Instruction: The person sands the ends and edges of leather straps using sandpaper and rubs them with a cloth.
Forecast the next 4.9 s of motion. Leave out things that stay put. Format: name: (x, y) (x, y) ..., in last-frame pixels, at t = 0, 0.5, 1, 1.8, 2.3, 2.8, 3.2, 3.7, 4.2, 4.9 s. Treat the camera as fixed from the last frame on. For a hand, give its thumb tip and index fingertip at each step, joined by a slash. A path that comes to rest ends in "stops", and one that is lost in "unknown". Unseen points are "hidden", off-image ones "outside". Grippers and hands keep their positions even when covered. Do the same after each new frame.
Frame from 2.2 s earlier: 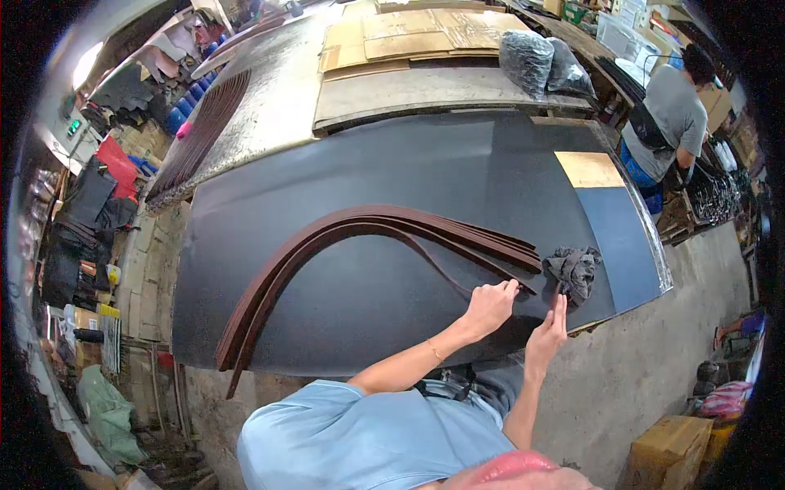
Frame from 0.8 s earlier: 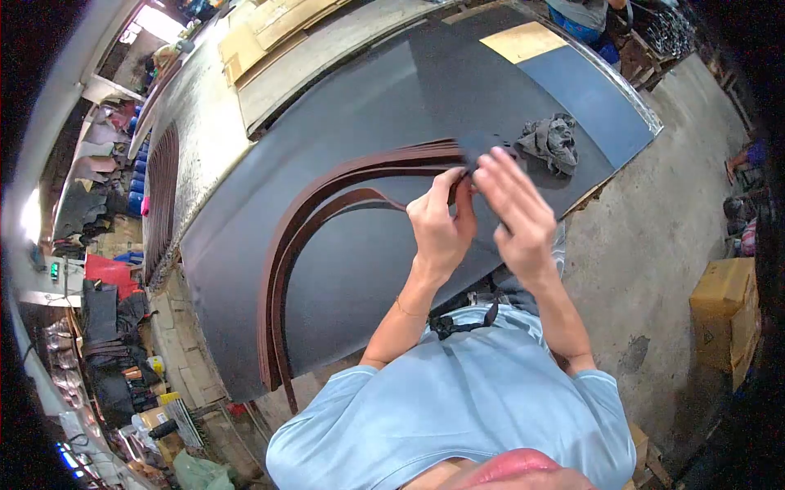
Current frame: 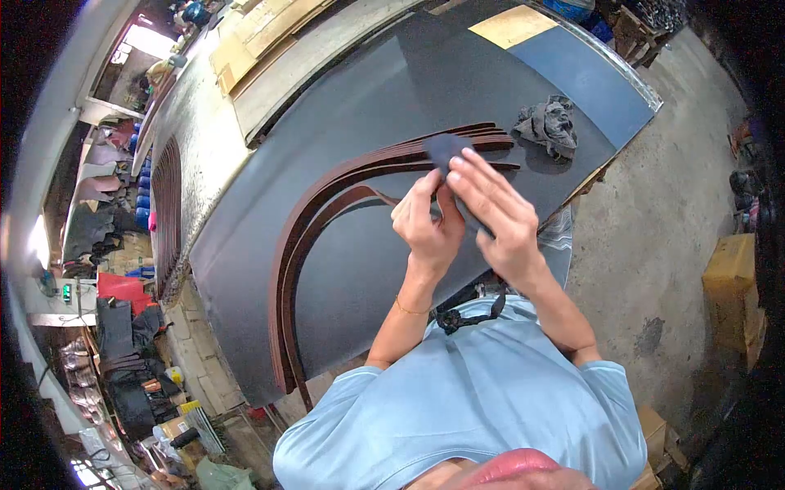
brown leather strap: (342, 201) (335, 201) (364, 192) (380, 185) (323, 208) (320, 233) (311, 241) (311, 239) (326, 219) (315, 217)
square sandpaper sheet: (455, 168) (446, 177) (508, 230) (483, 247) (447, 270) stops
crumpled grey cloth: (547, 126) (547, 126) (547, 126) (547, 126) (552, 115) (466, 120) (496, 123) (575, 106) (553, 119) (553, 119)
left hand: (441, 179)/(436, 170) (450, 181)/(449, 170) (429, 163)/(443, 177) (470, 202)/(476, 196) (442, 176)/(435, 169) (478, 188)/(471, 154) (481, 193)/(482, 164) (485, 207)/(487, 193) (494, 200)/(494, 183) (480, 184)/(471, 186)
right hand: (476, 218)/(452, 173) (494, 211)/(458, 174) (475, 244)/(480, 206) (479, 203)/(477, 197) (563, 111)/(572, 106) (470, 125)/(476, 100) (510, 102)/(500, 106) (597, 75)/(588, 75) (493, 217)/(501, 176) (498, 265)/(486, 221)

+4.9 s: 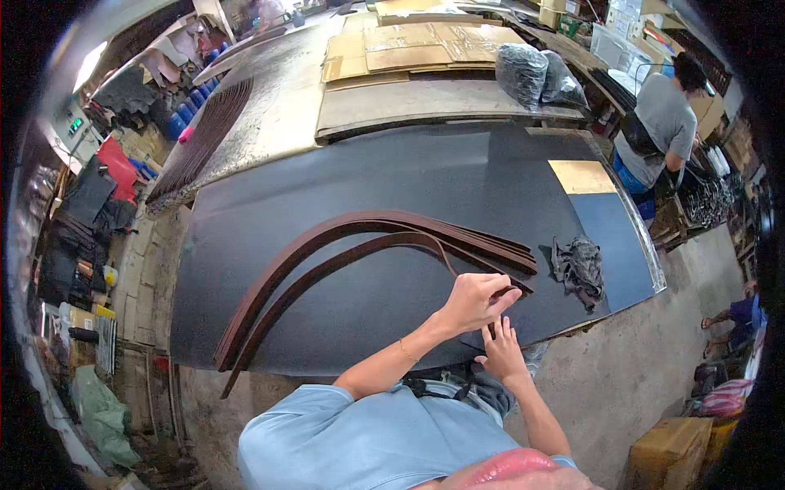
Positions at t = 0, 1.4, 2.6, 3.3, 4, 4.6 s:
brown leather strap: (374, 244) (369, 250) (425, 259) (370, 248) (412, 248) (404, 247)
square sandpaper sheet: (483, 339) (559, 278) (534, 284) (540, 301) (557, 291) (523, 290)
left hand: (516, 292)/(507, 290) (511, 287)/(519, 277) (497, 281)/(508, 278) (511, 294)/(509, 280) (510, 279)/(515, 269) (502, 287)/(508, 276)
right hand: (476, 362)/(485, 322) (561, 289)/(566, 268) (508, 319)/(511, 288) (550, 301)/(554, 287) (548, 313)/(551, 280) (513, 317)/(506, 287)

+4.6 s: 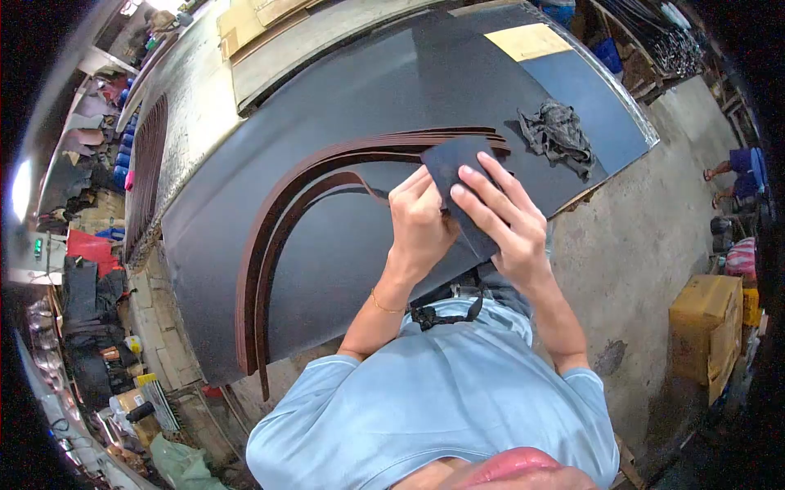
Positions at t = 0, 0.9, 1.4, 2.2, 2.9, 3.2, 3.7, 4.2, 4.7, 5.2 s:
brown leather strap: (325, 185) (333, 180) (330, 189) (335, 193) (327, 198) (327, 196) (329, 219) (329, 227) (328, 217) (337, 254)
square sandpaper sheet: (464, 187) (478, 179) (485, 228) (485, 228) (485, 228) (485, 228) (485, 228) (485, 228) (485, 228) (487, 213)
left hand: (461, 184)/(461, 169) (435, 165)/(434, 152) (407, 145)/(432, 170) (460, 193)/(453, 158) (472, 188)/(476, 161) (466, 185)/(467, 162) (430, 135)/(440, 146) (419, 132)/(432, 146) (444, 148)/(382, 96) (434, 143)/(435, 119)
right hand: (487, 216)/(459, 185) (491, 208)/(471, 161) (467, 237)/(464, 206) (474, 171)/(469, 161) (487, 155)/(490, 136) (465, 168)/(479, 135) (474, 119)/(447, 113) (452, 114)/(422, 109) (463, 237)/(468, 193) (501, 223)/(480, 201)

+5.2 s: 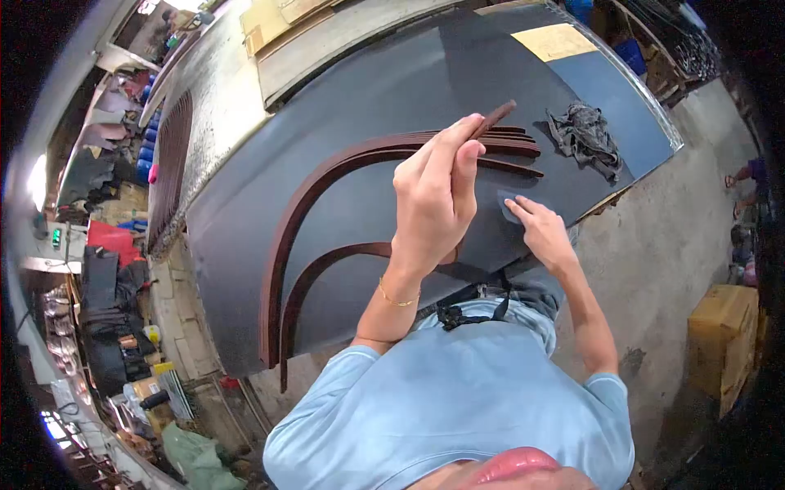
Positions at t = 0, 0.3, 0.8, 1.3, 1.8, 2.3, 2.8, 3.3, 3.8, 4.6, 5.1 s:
brown leather strap: (374, 249) (387, 245) (383, 239) (382, 239) (383, 248) (378, 239) (385, 214) (356, 175) (328, 110) (353, 96) (347, 106)
square sandpaper sheet: (521, 213) (589, 167) (553, 134) (553, 125) (557, 111) (513, 214) stops
left hand: (474, 141)/(474, 117) (511, 149)/(510, 142) (502, 167)/(503, 146) (491, 159)/(488, 148) (499, 152)/(494, 141) (480, 132)/(483, 142) (389, 223)/(364, 198) (246, 278)/(243, 283) (258, 176)/(259, 167) (268, 166)/(259, 169) (519, 176)/(523, 159)
right hand: (530, 225)/(510, 201) (580, 198)/(579, 149) (563, 168)/(535, 128) (555, 151)/(538, 114) (577, 132)/(552, 87) (492, 234)/(494, 195) (559, 103)/(550, 90) (566, 86)/(562, 81) (518, 83)/(513, 81) (478, 71)/(483, 64) (500, 230)/(501, 198)

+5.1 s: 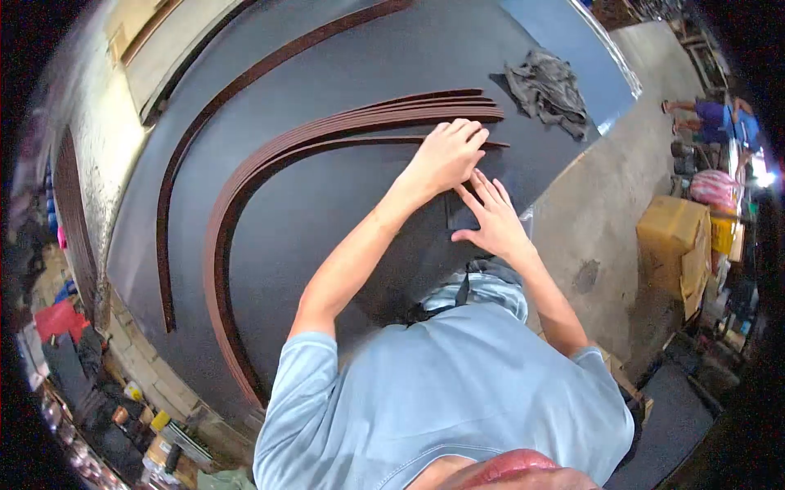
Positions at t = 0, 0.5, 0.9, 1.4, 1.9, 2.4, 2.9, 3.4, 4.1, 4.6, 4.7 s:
brown leather strap: (267, 170) (264, 183) (264, 186) (271, 183) (271, 183) (274, 185) (271, 186) (270, 187) (268, 196) (268, 242) (280, 254)
square sandpaper sheet: (469, 208) (534, 181) (516, 176) (524, 161) (519, 176) (519, 168) (523, 161) (516, 172) (511, 177) (549, 184) (564, 222)
left hand: (481, 155)/(485, 134) (482, 186)/(477, 182) (480, 190)/(479, 185) (483, 187)/(481, 185) (480, 184)/(479, 182) (484, 184)/(481, 185) (481, 185)/(480, 184) (481, 181)/(479, 181) (484, 186)/(478, 187) (518, 217)/(510, 210) (522, 238)/(524, 231)
right hand: (464, 220)/(463, 185) (525, 205)/(511, 175) (520, 187)/(500, 164) (517, 175)/(501, 155) (514, 177)/(502, 156) (515, 182)/(498, 163) (512, 179)/(500, 158) (506, 186)/(492, 168) (502, 193)/(490, 173) (555, 198)/(553, 168) (556, 245)/(554, 231)

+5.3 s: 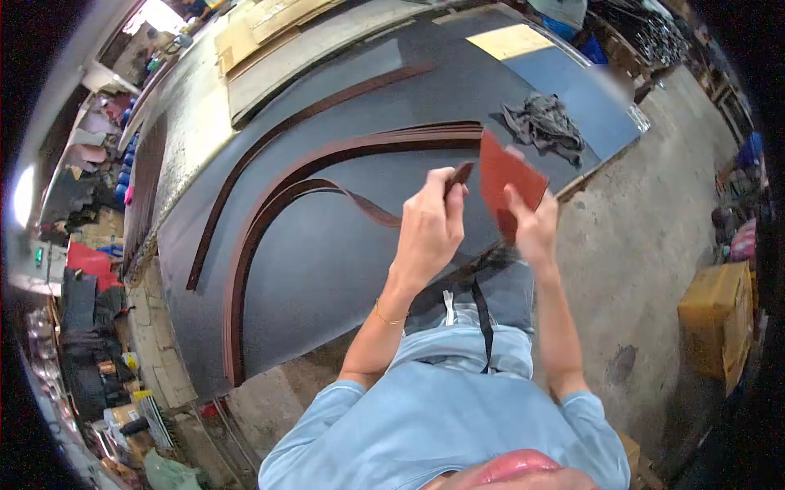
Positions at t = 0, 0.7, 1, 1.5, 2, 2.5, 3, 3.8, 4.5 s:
brown leather strap: (288, 195) (258, 209) (264, 213) (275, 196) (313, 173) (299, 175) (268, 202) stops
square sandpaper sheet: (509, 184) (535, 193) (544, 202) (518, 204) (527, 192) (520, 199) (497, 233) stops
crumpled grey cloth: (543, 125) (543, 125) (543, 125) (543, 125) (543, 125) (543, 125) (543, 125) (563, 130) (412, 198)
left hand: (457, 186)/(456, 176) (456, 203)/(440, 182) (495, 220)/(487, 209) (490, 237)/(485, 218) (477, 221)/(475, 219) (471, 223)/(468, 224) (424, 133)/(406, 106) (462, 204)/(451, 176) (395, 194)/(382, 165)
right hand: (509, 185)/(508, 155) (548, 192)/(550, 178) (545, 208)/(546, 180) (510, 227)/(506, 191) (534, 194)/(525, 167) (519, 211)/(511, 181) (510, 143)/(448, 106) (581, 108)/(585, 112) (411, 271)/(423, 223)

